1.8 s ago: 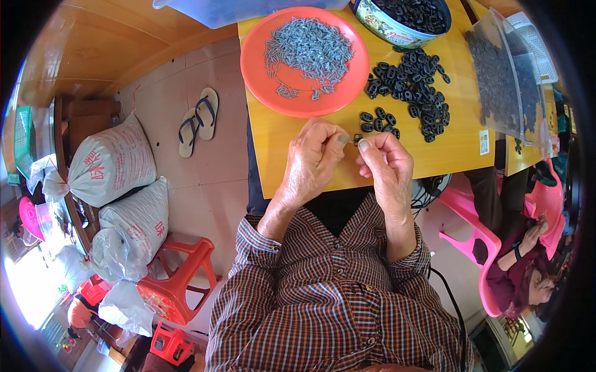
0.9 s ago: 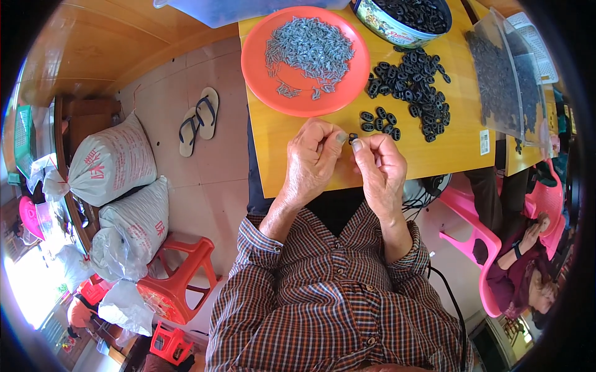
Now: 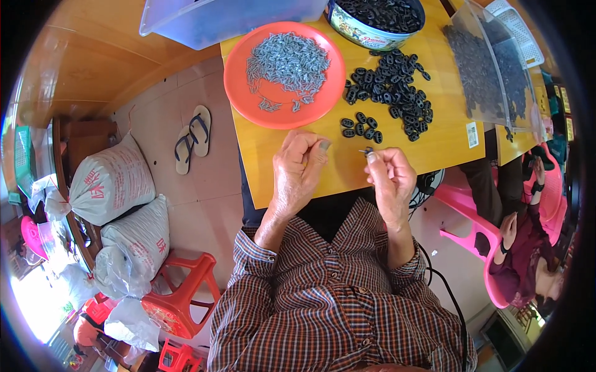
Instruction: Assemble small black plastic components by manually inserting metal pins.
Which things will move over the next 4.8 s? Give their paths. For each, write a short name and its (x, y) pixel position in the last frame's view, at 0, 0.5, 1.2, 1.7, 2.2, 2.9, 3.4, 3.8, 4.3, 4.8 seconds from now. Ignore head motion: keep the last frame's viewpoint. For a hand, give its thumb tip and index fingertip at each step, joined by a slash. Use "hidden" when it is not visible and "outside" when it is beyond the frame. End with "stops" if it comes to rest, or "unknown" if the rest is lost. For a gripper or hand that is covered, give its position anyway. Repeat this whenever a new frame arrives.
small black plastic insert: (369, 151) (380, 147) (366, 145) (358, 145) (357, 143) (354, 145) (354, 147) (352, 148) (353, 150) (353, 158)
black oval plastic shell: (348, 133) (346, 137) (343, 142) (340, 145) (341, 143) (344, 146) (346, 147) (345, 150) (346, 152) (347, 158)
small metal spring pin: (361, 152) (374, 147) (359, 147) (351, 147) (350, 145) (350, 147) hidden hidden hidden hidden
left hand: (322, 143)/(323, 144) (347, 145)/(348, 131) (341, 151)/(343, 131) (334, 145)/(340, 135) (340, 152)/(341, 131) (342, 155)/(344, 133) (343, 157)/(347, 136) (343, 159)/(347, 139) (343, 161)/(347, 142) (342, 166)/(348, 148)
right hand: (370, 157)/(371, 162) (384, 151)/(382, 157) (371, 149)/(370, 157) (364, 150)/(363, 157) (364, 149)/(362, 156) (360, 149)/(360, 158) (358, 151)/(358, 159) (358, 153)/(357, 160) (357, 154)/(358, 158) (358, 160)/(358, 162)

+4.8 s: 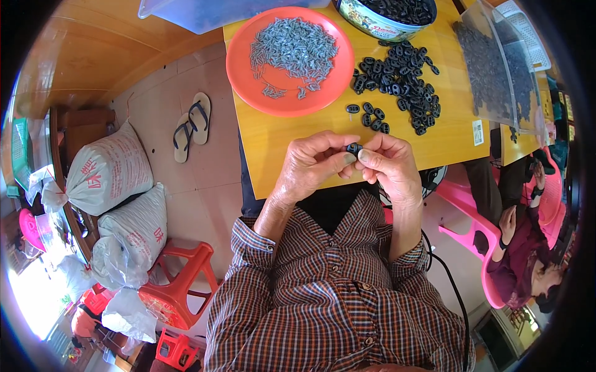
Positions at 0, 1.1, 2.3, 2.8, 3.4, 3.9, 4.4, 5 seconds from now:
black oval plastic piece: (385, 128) (385, 128) (385, 128) (385, 128) (389, 133) (381, 128) (373, 125) (361, 134)
left hand: (347, 157)/(354, 139) (339, 152)/(340, 141) (336, 147)/(340, 139) (339, 146)/(339, 141) (340, 146)/(340, 141) (345, 143)/(345, 139) (347, 139)/(348, 134) (353, 144)/(355, 136)
right hand: (364, 152)/(364, 154) (357, 127)/(360, 123) (351, 143)/(356, 144) (378, 145)/(383, 143) (385, 139)/(396, 129) (378, 131)/(387, 120) (373, 131)/(378, 125) (370, 141)/(372, 137)

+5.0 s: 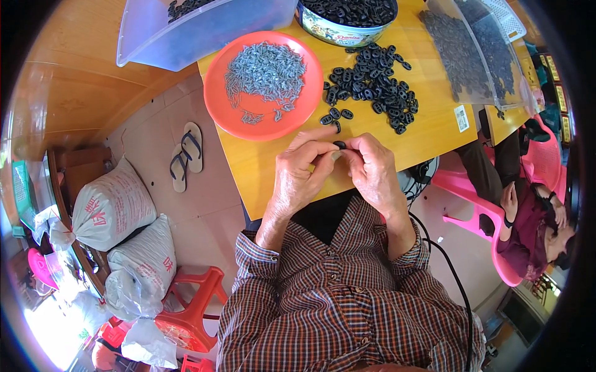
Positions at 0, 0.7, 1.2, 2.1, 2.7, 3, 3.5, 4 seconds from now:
black oval plastic piece: (340, 145) (336, 148) (353, 141) (342, 147) (335, 151) (334, 146) (330, 143) (328, 141)
left hand: (334, 155)/(334, 148) (328, 154)/(331, 148) (334, 148)/(333, 143) (323, 145)/(325, 138) (326, 148)/(328, 140) (318, 143)/(324, 140) stops
right hand: (351, 150)/(351, 145) (345, 152)/(347, 155) (361, 142)/(358, 145) (340, 147)/(338, 144) (342, 155)/(344, 153) (339, 151)/(340, 150) (339, 150)/(338, 151) (338, 146)/(336, 150)

